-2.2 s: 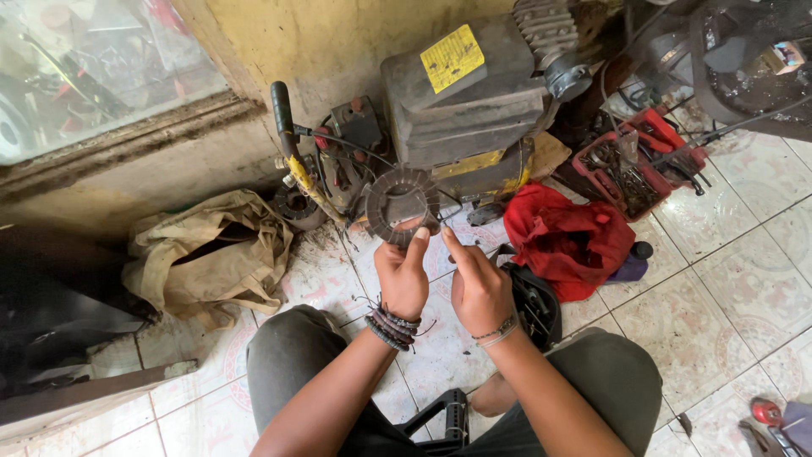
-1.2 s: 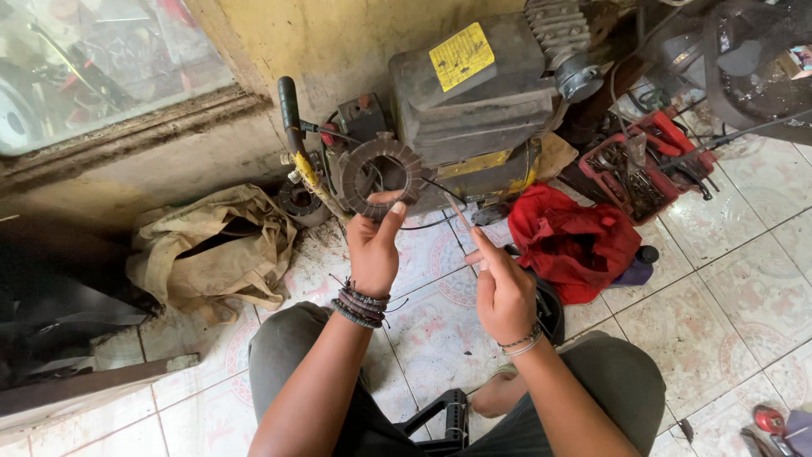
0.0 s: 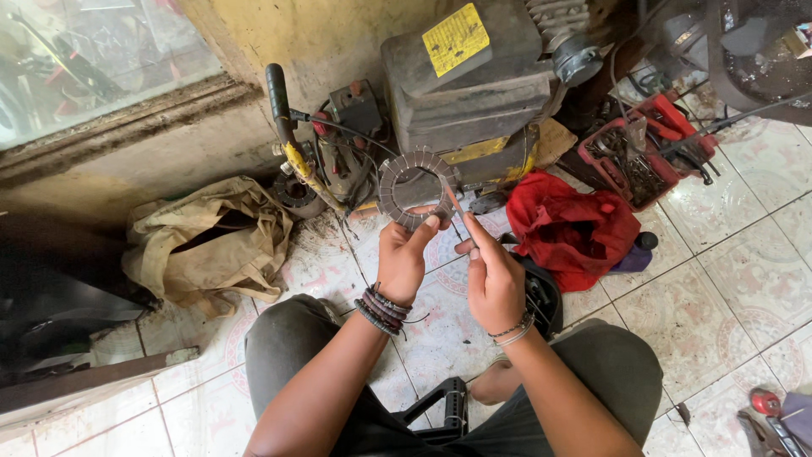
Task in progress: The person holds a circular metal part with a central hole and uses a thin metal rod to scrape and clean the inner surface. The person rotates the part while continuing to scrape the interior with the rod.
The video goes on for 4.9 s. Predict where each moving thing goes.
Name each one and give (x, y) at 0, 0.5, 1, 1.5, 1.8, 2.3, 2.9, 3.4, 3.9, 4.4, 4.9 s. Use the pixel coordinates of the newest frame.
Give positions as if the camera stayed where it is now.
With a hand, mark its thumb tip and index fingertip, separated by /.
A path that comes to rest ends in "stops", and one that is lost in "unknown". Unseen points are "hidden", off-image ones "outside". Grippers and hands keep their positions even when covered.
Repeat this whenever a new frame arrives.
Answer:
grooved metal clutch ring: (416, 190) (415, 190) (421, 200) (406, 195) (402, 194) (388, 175) (415, 188) stops
thin flat metal blade: (458, 211) (450, 210) (443, 203) (438, 208) (442, 209) (494, 208) (457, 204) (450, 212) (473, 201) (461, 202) (489, 197)
left hand: (439, 220)/(446, 208) (438, 218)/(444, 208) (440, 223)/(446, 211) (427, 218)/(433, 208) (426, 215)/(430, 204) (414, 204)/(418, 193) (429, 215)/(439, 207) (434, 215)/(442, 205) (437, 219)/(444, 207) (436, 216)/(443, 205) (430, 220)/(439, 211)
right hand: (479, 248)/(466, 215) (475, 249)/(459, 216) (477, 248)/(456, 219) (467, 251)/(446, 224) (471, 253)/(449, 226) (500, 249)/(502, 219) (484, 243)/(469, 214) (488, 245)/(464, 216) (497, 241)/(483, 209) (490, 250)/(470, 216) (499, 247)/(497, 211)

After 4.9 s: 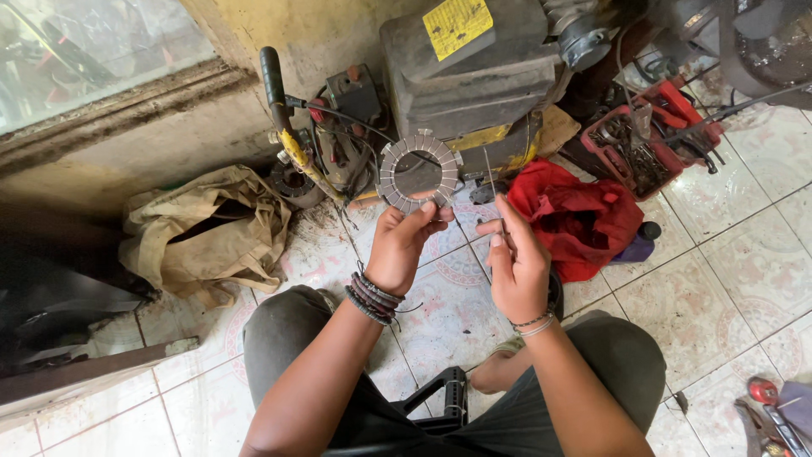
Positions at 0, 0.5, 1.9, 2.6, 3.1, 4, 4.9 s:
grooved metal clutch ring: (417, 175) (415, 174) (401, 175) (418, 188) (401, 180) (414, 180) (415, 188)
thin flat metal blade: (492, 187) (496, 191) (443, 196) (445, 193) (448, 204) (447, 198) (443, 197)
right hand: (502, 237)/(500, 200) (496, 241)/(504, 201) (475, 249)/(455, 215) (473, 239)/(452, 209) (476, 243)/(460, 213) (475, 245)/(460, 212) (475, 240)/(453, 209)

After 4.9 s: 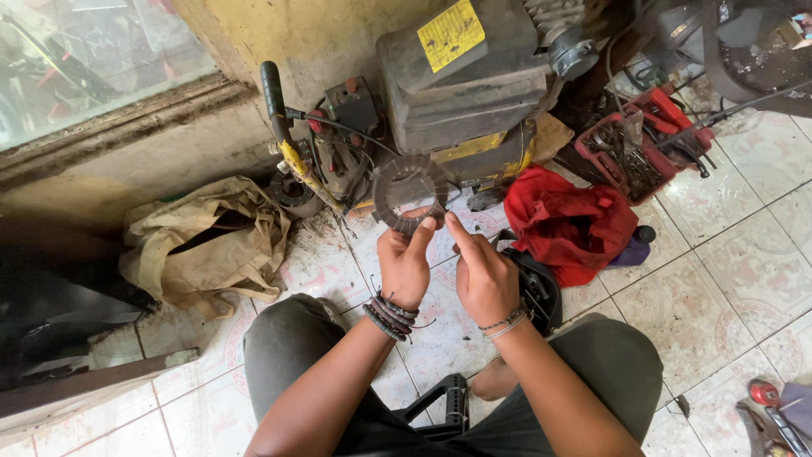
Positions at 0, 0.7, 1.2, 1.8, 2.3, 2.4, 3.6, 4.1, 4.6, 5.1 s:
grooved metal clutch ring: (411, 196) (416, 199) (392, 185) (416, 199) (403, 192) (413, 198) (402, 195) (411, 198) (420, 206) (409, 197)
thin flat metal blade: (439, 203) (440, 199) (436, 205) (442, 201) (436, 204) (440, 201) (436, 206) (439, 203) (441, 201) (487, 203)
left hand: (430, 218)/(438, 210) (438, 223)/(445, 213) (418, 208)/(424, 198) (437, 222)/(444, 211) (425, 215)/(433, 205) (435, 221)/(441, 212) (422, 219)/(429, 208) (431, 223)/(437, 212) (440, 229)/(445, 217) (431, 221)/(438, 210)
right hand: (471, 245)/(448, 215) (470, 244)/(449, 215) (467, 250)/(445, 223) (470, 243)/(451, 216) (465, 246)/(444, 219) (468, 243)/(447, 215) (463, 246)/(442, 220) (465, 243)/(447, 216) (466, 241)/(447, 214) (494, 244)/(493, 215)

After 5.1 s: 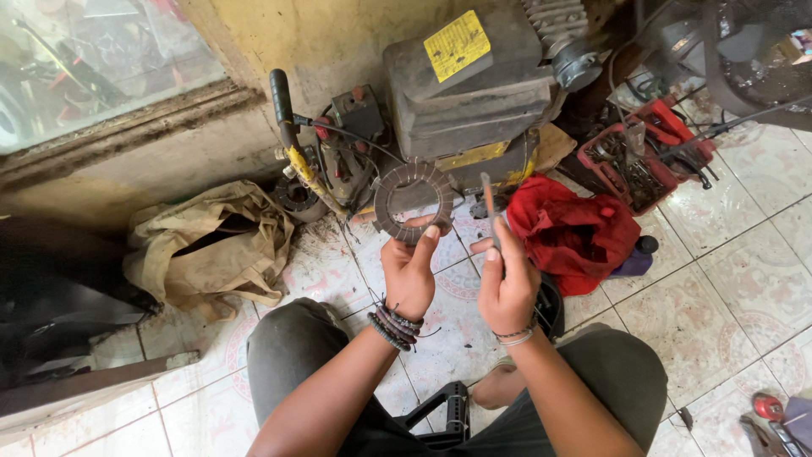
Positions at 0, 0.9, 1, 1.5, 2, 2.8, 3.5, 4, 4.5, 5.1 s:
grooved metal clutch ring: (414, 203) (420, 196) (416, 194) (410, 191) (406, 189) (411, 197) (414, 201) (412, 201) (407, 199) (393, 182)
thin flat metal blade: (491, 209) (474, 206) (468, 202) (440, 216) (446, 214) (444, 212) (444, 211) (446, 211) (445, 212) (470, 213)
left hand: (436, 227)/(443, 216) (435, 218)/(443, 207) (435, 219)/(443, 210) (428, 217)/(433, 205) (428, 214)/(433, 203) (431, 221)/(438, 210) (434, 224)/(441, 214) (432, 224)/(439, 214) (429, 221)/(437, 212) (416, 204)/(422, 194)
right hand: (498, 251)/(497, 222) (494, 246)/(485, 216) (490, 244)/(481, 214) (472, 258)/(449, 229) (476, 257)/(459, 226) (476, 258)/(456, 228) (475, 256)/(455, 228) (476, 255)/(454, 226) (473, 257)/(452, 229) (491, 253)/(481, 225)

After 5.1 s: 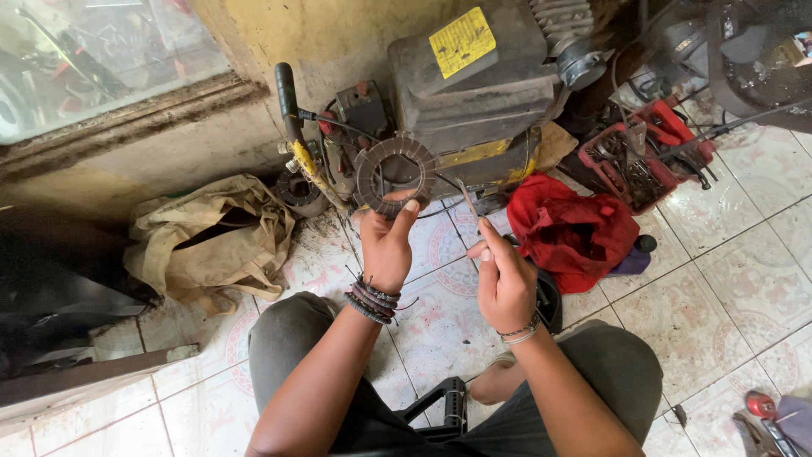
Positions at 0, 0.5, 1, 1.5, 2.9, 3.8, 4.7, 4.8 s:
grooved metal clutch ring: (396, 178) (428, 194) (415, 186) (410, 187) (423, 200) (425, 190) stops
thin flat metal blade: (472, 209) (461, 206) (457, 213) (449, 208) (451, 207) (481, 199) (460, 208) (457, 207)
left hand: (419, 200)/(425, 189) (438, 214)/(447, 203) (435, 214)/(442, 204) (431, 213)/(437, 203) (443, 223)/(450, 215) (441, 214)/(447, 205) stops
right hand: (492, 250)/(483, 222) (490, 242)/(474, 217) (481, 249)/(469, 218) (478, 252)/(460, 221) (472, 245)/(455, 218) (497, 236)/(491, 211) (482, 243)/(468, 214) (481, 242)/(468, 213)

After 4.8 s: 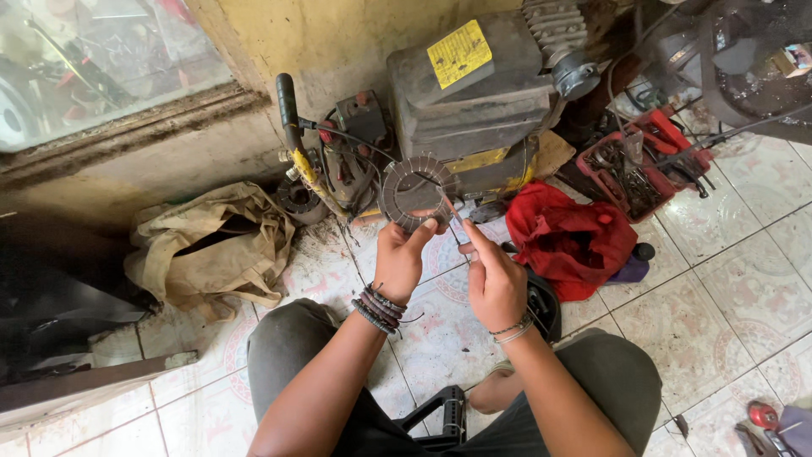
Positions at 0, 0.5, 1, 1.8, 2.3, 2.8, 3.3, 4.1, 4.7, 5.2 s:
grooved metal clutch ring: (419, 196) (417, 195) (416, 194) (419, 198) (426, 203) (420, 204) (417, 206) (414, 201) (432, 207) (416, 199)
thin flat metal blade: (454, 215) (445, 219) (444, 224) (493, 206) (457, 215) (448, 214) (443, 214) (486, 216) (458, 223) (463, 210)
right hand: (478, 250)/(464, 221) (479, 255)/(458, 228) (474, 259)/(454, 230) (499, 250)/(512, 213) (477, 253)/(468, 225) (474, 254)/(459, 225) (475, 255)/(456, 230) (497, 256)/(494, 227) (494, 256)/(470, 230) (491, 259)/(477, 224)

